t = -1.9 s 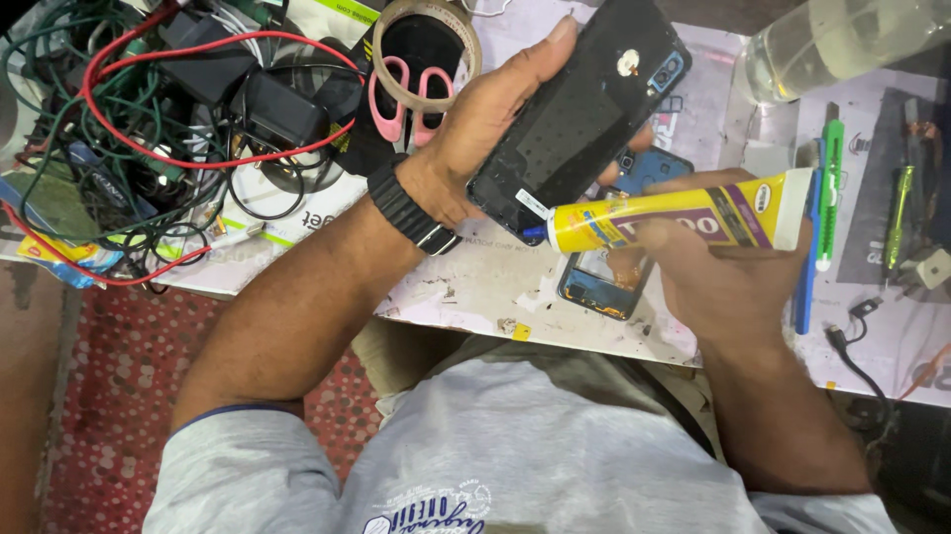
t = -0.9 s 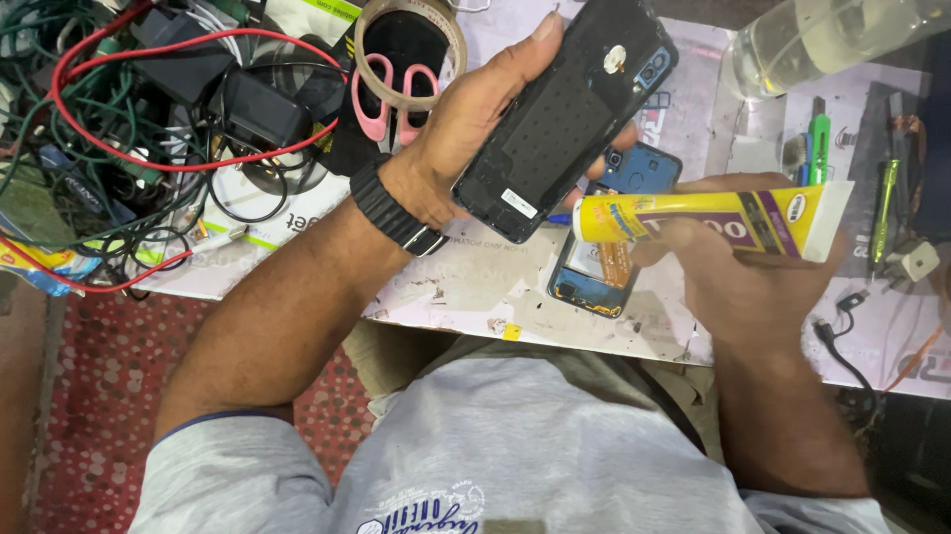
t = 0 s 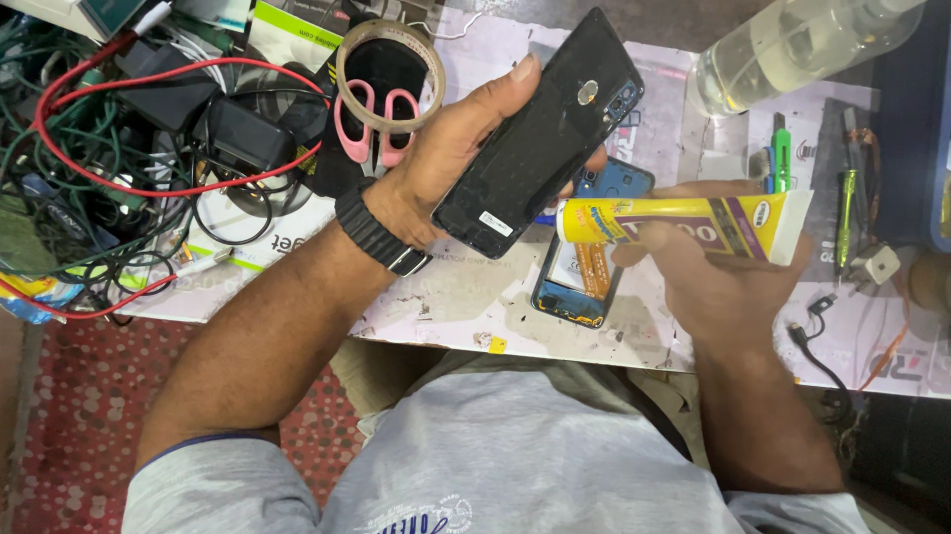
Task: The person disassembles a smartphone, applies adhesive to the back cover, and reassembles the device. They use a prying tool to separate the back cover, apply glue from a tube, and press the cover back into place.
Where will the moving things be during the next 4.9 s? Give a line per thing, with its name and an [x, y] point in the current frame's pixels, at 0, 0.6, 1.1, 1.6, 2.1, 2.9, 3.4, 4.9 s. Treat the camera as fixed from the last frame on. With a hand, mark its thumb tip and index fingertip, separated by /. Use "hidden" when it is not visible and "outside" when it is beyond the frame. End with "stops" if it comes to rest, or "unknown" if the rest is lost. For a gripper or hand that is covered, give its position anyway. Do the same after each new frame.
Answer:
phone back cover, blue outside and black inside: [538, 133] [538, 134] [533, 137] [535, 139] [539, 140] [538, 143] [540, 145] [545, 155]
yellow glue tube: [681, 225] [699, 209] [708, 201] [727, 191] [755, 176] [776, 166] [814, 149] [844, 137]
left hand: [521, 61]/[594, 117] [525, 63]/[597, 112] [523, 63]/[593, 112] [527, 67]/[595, 113] [530, 68]/[592, 116] [532, 67]/[602, 110] [536, 68]/[607, 110] [548, 73]/[614, 128]
right hand: [653, 227]/[667, 203] [675, 213]/[688, 187] [683, 202]/[698, 176] [695, 190]/[706, 171] [727, 173]/[753, 144] [760, 160]/[792, 130] [789, 148]/[820, 117] [812, 132]/[848, 95]

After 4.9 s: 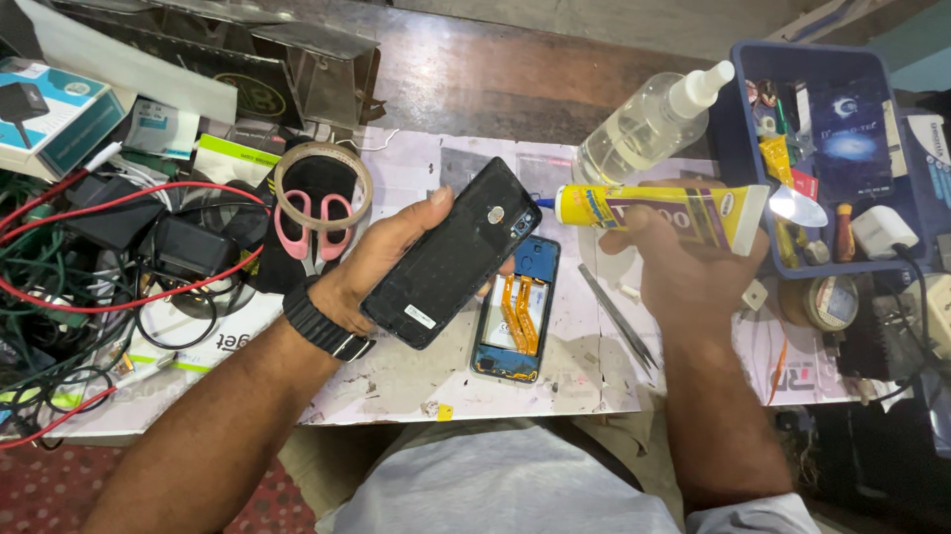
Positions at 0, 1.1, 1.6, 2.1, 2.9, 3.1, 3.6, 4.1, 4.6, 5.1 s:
yellow glue tube: [660, 212] [652, 205] [643, 188] [645, 189] [621, 196] [642, 188] [582, 215] [540, 267] [539, 250] [544, 247]
left hand: [441, 192]/[503, 224] [446, 196]/[508, 233] [454, 204]/[512, 240] [453, 203]/[512, 237] [452, 200]/[512, 233] [454, 199]/[513, 232] [447, 192]/[513, 237] [433, 187]/[492, 216] [431, 180]/[490, 207] [433, 179]/[500, 206]
right hand: [638, 211]/[653, 184] [630, 202]/[648, 176] [620, 188]/[636, 162] [619, 187]/[635, 164] [596, 200]/[604, 186] [618, 187]/[638, 163] [561, 219]/[575, 189] [517, 269]/[521, 248] [517, 255]/[530, 227] [525, 249]/[539, 221]

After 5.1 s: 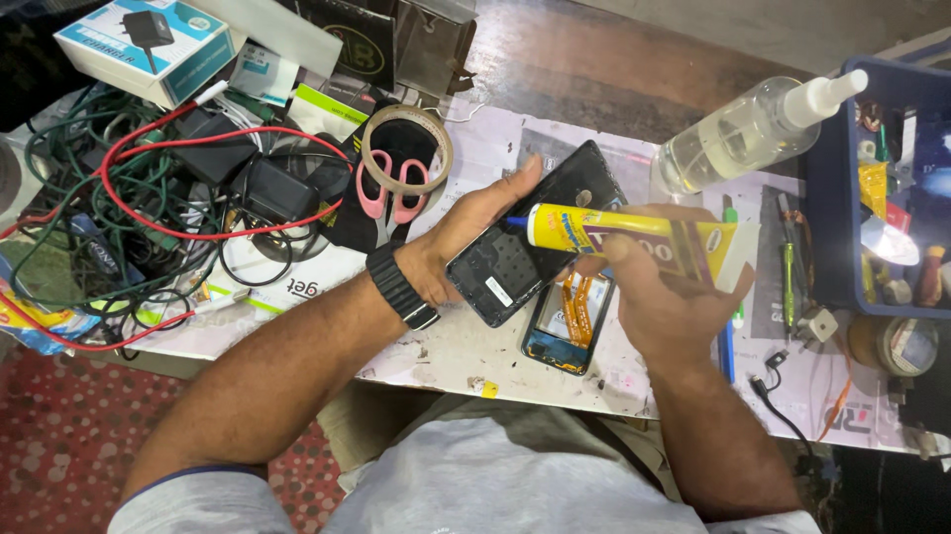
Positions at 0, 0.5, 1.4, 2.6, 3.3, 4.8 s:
phone back cover, blue outside and black inside: [535, 234] [540, 230] [544, 234] [535, 229] [530, 227] [550, 264]
yellow glue tube: [639, 240] [667, 222] [720, 192] [635, 245] [819, 307] [798, 356]
left hand: [534, 156]/[594, 194] [538, 153]/[603, 198] [542, 157]/[603, 204] [532, 155]/[587, 195] [534, 166]/[544, 187] [841, 391]/[837, 366]
right hand: [618, 239]/[639, 213] [648, 220]/[673, 192] [703, 184]/[727, 162] [617, 246]/[645, 213] [845, 316]/[843, 280] [846, 369]/[806, 329]

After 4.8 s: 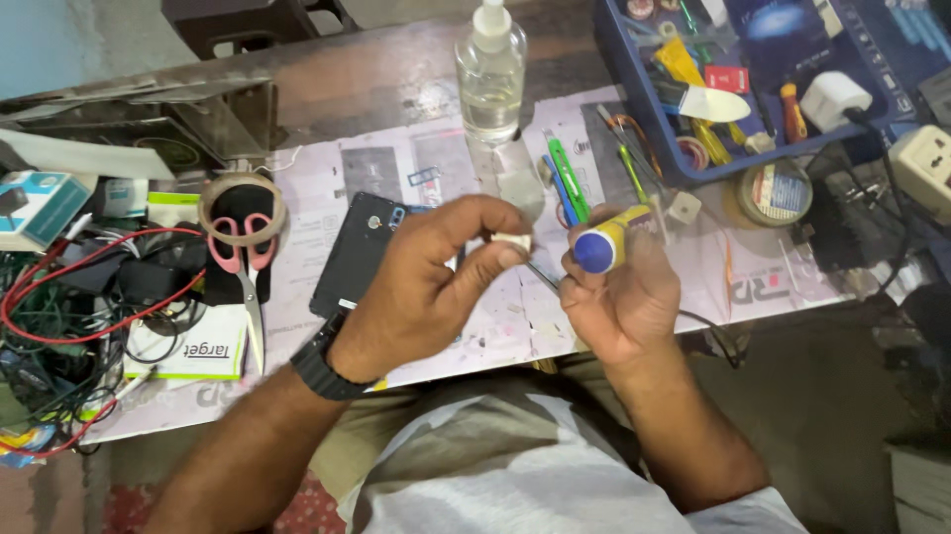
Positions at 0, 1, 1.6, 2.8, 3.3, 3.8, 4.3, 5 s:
yellow glue tube: [606, 240] [559, 237] [558, 241] [602, 263] [593, 254] [585, 255] [572, 226] hidden
small white glue cap: [511, 242] [474, 260] [473, 262] [478, 270] [488, 258] [486, 270] [484, 256] hidden
left hand: [523, 253]/[523, 234] [480, 266]/[490, 258] [481, 268]/[487, 260] [483, 266]/[479, 266] [482, 257]/[479, 274] [488, 273]/[479, 282] [486, 270]/[473, 249] [217, 371]/[279, 342]
right hand: [651, 232]/[602, 213] [587, 223]/[554, 224] [584, 225]/[552, 228] [551, 276]/[569, 238] [557, 261]/[568, 228] [562, 255]/[559, 230] [546, 228]/[542, 219] [579, 201]/[585, 175]

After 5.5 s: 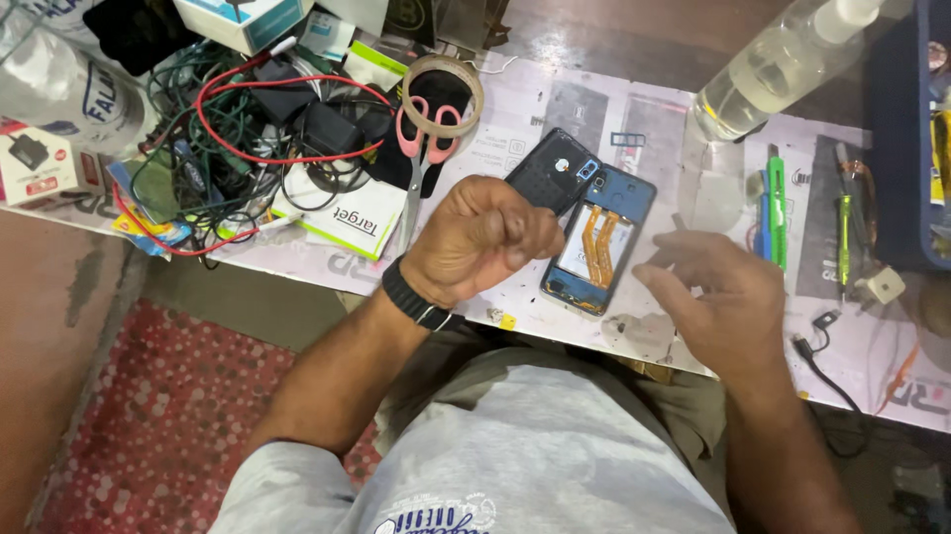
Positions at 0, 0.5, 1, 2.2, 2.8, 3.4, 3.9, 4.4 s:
phone back cover, blue outside and black inside: [545, 181] [545, 181] hidden [548, 216] [581, 217] [627, 244] [720, 257] [686, 264]
blue smartphone body with orange flex cables: [599, 239] [599, 239] [599, 239] [599, 239] [599, 239] [599, 239] [599, 239] [607, 267]
left hand: [497, 221]/[513, 246] [444, 203]/[555, 241] [521, 269]/[523, 251] [542, 264]/[521, 181] [554, 280]/[535, 172] [591, 294]/[594, 190] [584, 261]/[560, 201] [602, 260]/[560, 204]
right hand: [645, 272]/[662, 245] [707, 276]/[641, 265] [874, 289]/[805, 274] [632, 310]/[649, 273] [629, 303]/[646, 256] [622, 295]/[664, 215] [720, 282]/[726, 225] [695, 283]/[698, 235]

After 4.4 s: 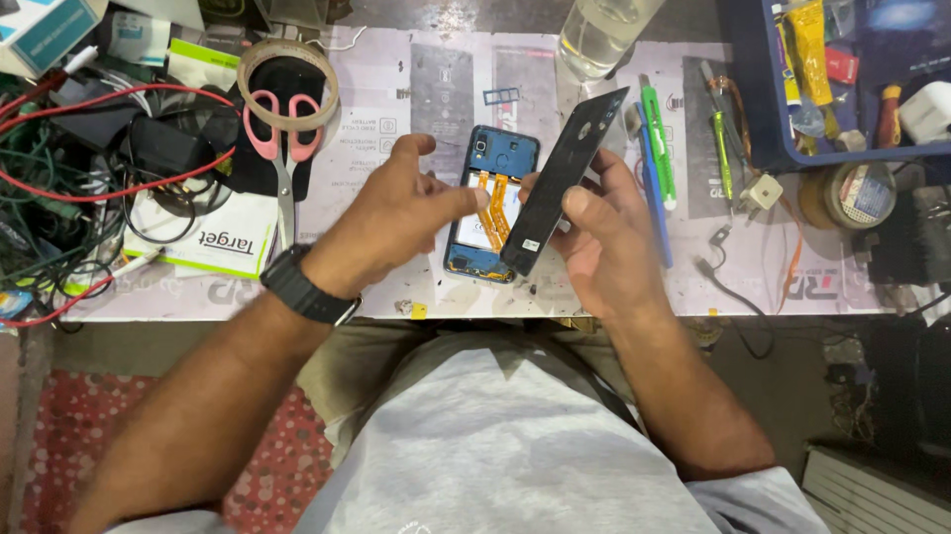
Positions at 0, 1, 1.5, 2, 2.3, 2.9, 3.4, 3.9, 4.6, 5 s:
phone back cover, blue outside and black inside: [565, 181] [598, 179] [543, 147] [483, 128] [482, 128] [487, 137] [492, 143] [495, 147] [488, 159] [494, 162]
blue smartphone body with orange flex cables: [490, 203] [493, 182] [489, 159] [450, 137] [450, 129] [473, 136] [484, 138] [489, 142] [482, 156] [489, 159]
left hand: [479, 196]/[431, 145] [476, 171]/[483, 161] [365, 78]/[516, 86] [354, 98]/[474, 70] [357, 99]/[479, 69] [473, 133]/[489, 82] [471, 123]/[493, 96] [478, 135]/[494, 116] [478, 129]/[490, 119] [493, 146]/[495, 129]
right hand: [574, 198]/[575, 147] [618, 198]/[587, 152] [538, 204]/[565, 106] [478, 183]/[508, 105] [472, 181]/[504, 101] [474, 183]/[500, 101] [528, 173]/[524, 165] [529, 173]/[532, 174] [526, 173]/[527, 183] [538, 157]/[531, 151]

